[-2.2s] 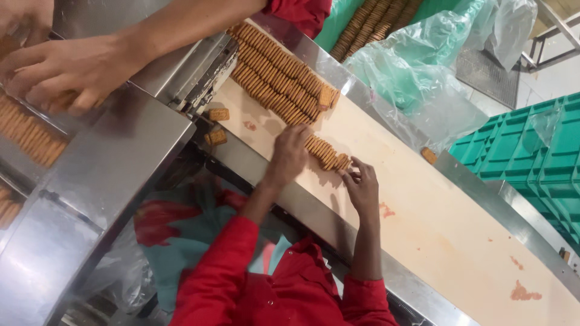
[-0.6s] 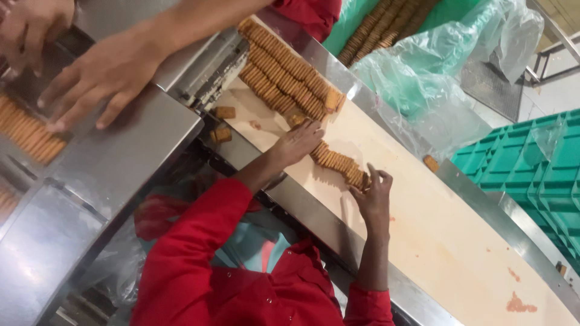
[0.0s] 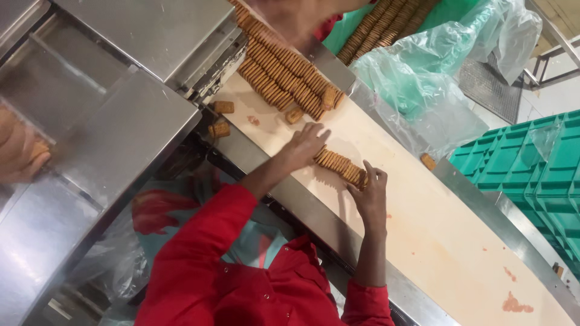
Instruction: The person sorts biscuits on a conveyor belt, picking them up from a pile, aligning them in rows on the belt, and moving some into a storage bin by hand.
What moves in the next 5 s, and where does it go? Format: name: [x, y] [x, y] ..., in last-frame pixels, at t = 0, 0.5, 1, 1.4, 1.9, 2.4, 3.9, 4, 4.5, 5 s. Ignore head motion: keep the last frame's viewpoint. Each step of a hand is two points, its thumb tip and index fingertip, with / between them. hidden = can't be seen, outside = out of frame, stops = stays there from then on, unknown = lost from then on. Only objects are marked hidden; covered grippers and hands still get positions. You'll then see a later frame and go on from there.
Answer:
stack of brown biscuits: [339, 166] [338, 167] [342, 176] [336, 182] [329, 163] [19, 115] hidden hidden hidden hidden
stack of brown biscuits: hidden hidden hidden hidden hidden hidden [243, 99] [243, 99] [243, 99] [266, 102]
single brown biscuit: hidden hidden hidden hidden hidden hidden [226, 203] [259, 196] [304, 170] [312, 140]
left hand: [314, 153]/[326, 132] [309, 148]/[317, 146] [328, 163]/[328, 165] [332, 198]/[346, 170] [322, 169]/[330, 156] [25, 125]/[23, 98] [213, 209]/[212, 183] [251, 200]/[253, 176] [284, 133]/[284, 127] [285, 138]/[285, 128]
right hand: [347, 185]/[364, 161] [351, 188]/[362, 167] [355, 199]/[362, 177] [354, 204]/[362, 187] [346, 184]/[358, 167] [88, 165]/[84, 120] [238, 214]/[238, 192] [261, 203]/[262, 183] [308, 175]/[308, 166] [302, 142]/[313, 135]

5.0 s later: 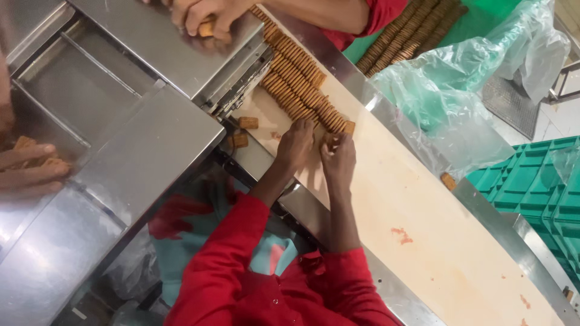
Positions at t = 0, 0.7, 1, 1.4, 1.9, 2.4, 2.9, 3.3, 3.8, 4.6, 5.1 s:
stack of brown biscuits: [292, 102] [313, 120] [312, 122] [312, 128] [318, 136] [324, 143] [320, 170] [293, 154] outside outside outside
left hand: [306, 139]/[307, 129] [298, 101]/[299, 97] [301, 106]/[301, 101] [298, 122]/[298, 101] [304, 129]/[297, 105] [318, 146]/[321, 124] [327, 177]/[335, 159] [309, 155]/[311, 141] outside outside outside
right hand: [324, 144]/[335, 137] [323, 148]/[335, 132] [322, 150]/[335, 134] [323, 155]/[335, 137] [324, 158]/[336, 141] [329, 165]/[342, 145] [336, 191]/[346, 164] [312, 166]/[319, 139] outside outside [144, 173]/[118, 159]

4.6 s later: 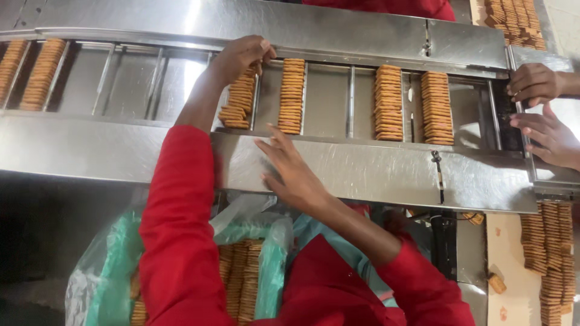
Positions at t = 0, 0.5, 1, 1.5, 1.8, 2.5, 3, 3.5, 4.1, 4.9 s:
stack of brown biscuits: [239, 98] [187, 91] hidden hidden hidden hidden hidden hidden hidden hidden
stack of brown biscuits: hidden hidden outside outside outside outside outside outside outside [402, 114]
left hand: [264, 44]/[270, 56] [199, 54]/[192, 45] [303, 160]/[313, 131] [524, 315]/[550, 320] [558, 322]/[575, 325] outside outside outside outside [389, 103]/[413, 87]
right hand: [264, 176]/[258, 139] [424, 225]/[425, 205] [412, 276]/[425, 260] outside outside outside outside outside outside [394, 149]/[424, 119]

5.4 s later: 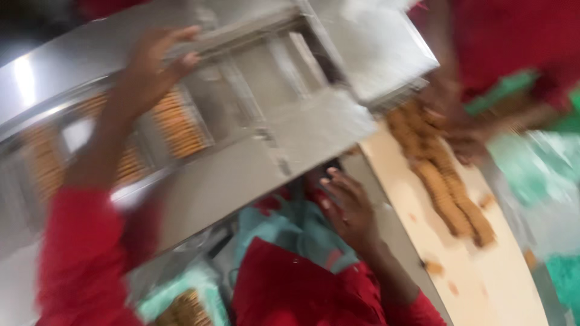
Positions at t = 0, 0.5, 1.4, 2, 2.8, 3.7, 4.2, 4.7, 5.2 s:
stack of brown biscuits: [446, 206] [446, 206] [444, 215] [438, 228] [226, 81] [111, 139] [6, 170] [6, 170] hidden
left hand: [195, 61]/[193, 32] [397, 191]/[415, 179] [415, 184]/[420, 177] [415, 221]/[432, 209] [209, 83]/[227, 57] [149, 81]/[156, 72] outside [16, 95]/[9, 86] [400, 251]/[405, 234]
right hand: [326, 198]/[323, 178] [429, 235]/[451, 225] [445, 240]/[469, 230] [436, 251]/[459, 232] [251, 123]/[259, 92] [374, 192]/[376, 173] [390, 206]/[392, 193] [387, 225]/[389, 209] [389, 256]/[404, 234]

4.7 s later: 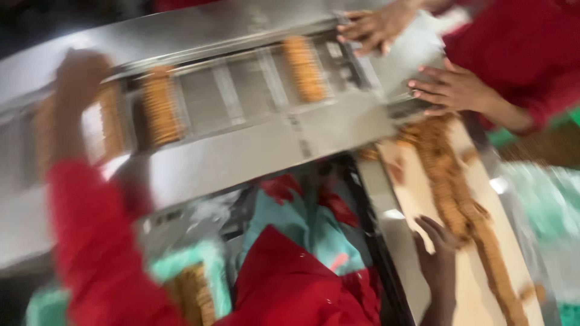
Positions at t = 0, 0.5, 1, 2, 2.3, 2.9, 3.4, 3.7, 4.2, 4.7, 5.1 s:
stack of brown biscuits: [506, 294] [506, 294] [506, 294] outside outside [334, 171] [288, 83] [280, 95] [224, 104] hidden hidden
single brown biscuit: hidden hidden hidden hidden hidden hidden hidden hidden [227, 28] [455, 244] outside
left hand: [123, 65]/[119, 57] [424, 259]/[430, 245] [499, 278]/[531, 274] outside/[538, 325] outside [315, 182]/[327, 160] [262, 84]/[282, 61] [265, 83]/[284, 66] [235, 45]/[250, 25] [454, 249]/[469, 241] [489, 306]/[524, 296]
right hand: [414, 234]/[417, 218] [412, 263]/[431, 242] outside outside outside [355, 200]/[369, 173] [294, 124]/[307, 93] [306, 147]/[310, 112] [375, 196]/[377, 174] [445, 253]/[461, 248] outside

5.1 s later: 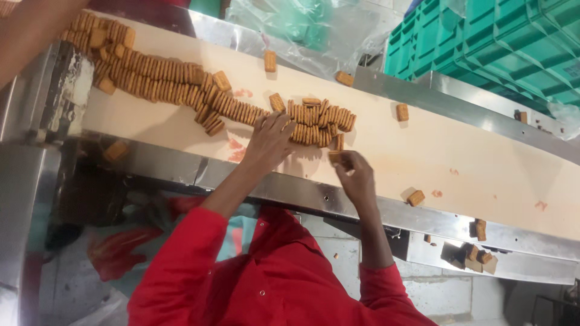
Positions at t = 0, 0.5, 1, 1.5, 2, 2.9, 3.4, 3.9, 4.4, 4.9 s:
stack of brown biscuits: [304, 134] [312, 136] [327, 138] [323, 144] [326, 142] [330, 151] [333, 155] [342, 177] [102, 234] outside
single brown biscuit: [337, 157] [354, 141] [356, 150] [358, 160] [358, 159] hidden hidden hidden hidden hidden
left hand: [291, 153]/[293, 123] [291, 150]/[291, 119] [341, 150]/[340, 131] [312, 156]/[312, 130] [309, 150]/[311, 128] [302, 160]/[307, 137] [303, 155]/[310, 145] [322, 176]/[320, 171] [78, 265]/[40, 245] outside
right hand: [336, 163]/[341, 153] [352, 147]/[360, 135] [360, 155]/[355, 141] [369, 160]/[370, 146] [353, 158]/[353, 137] [346, 165]/[354, 144] [347, 169]/[353, 148] [349, 190]/[351, 170] [152, 228]/[121, 204] outside

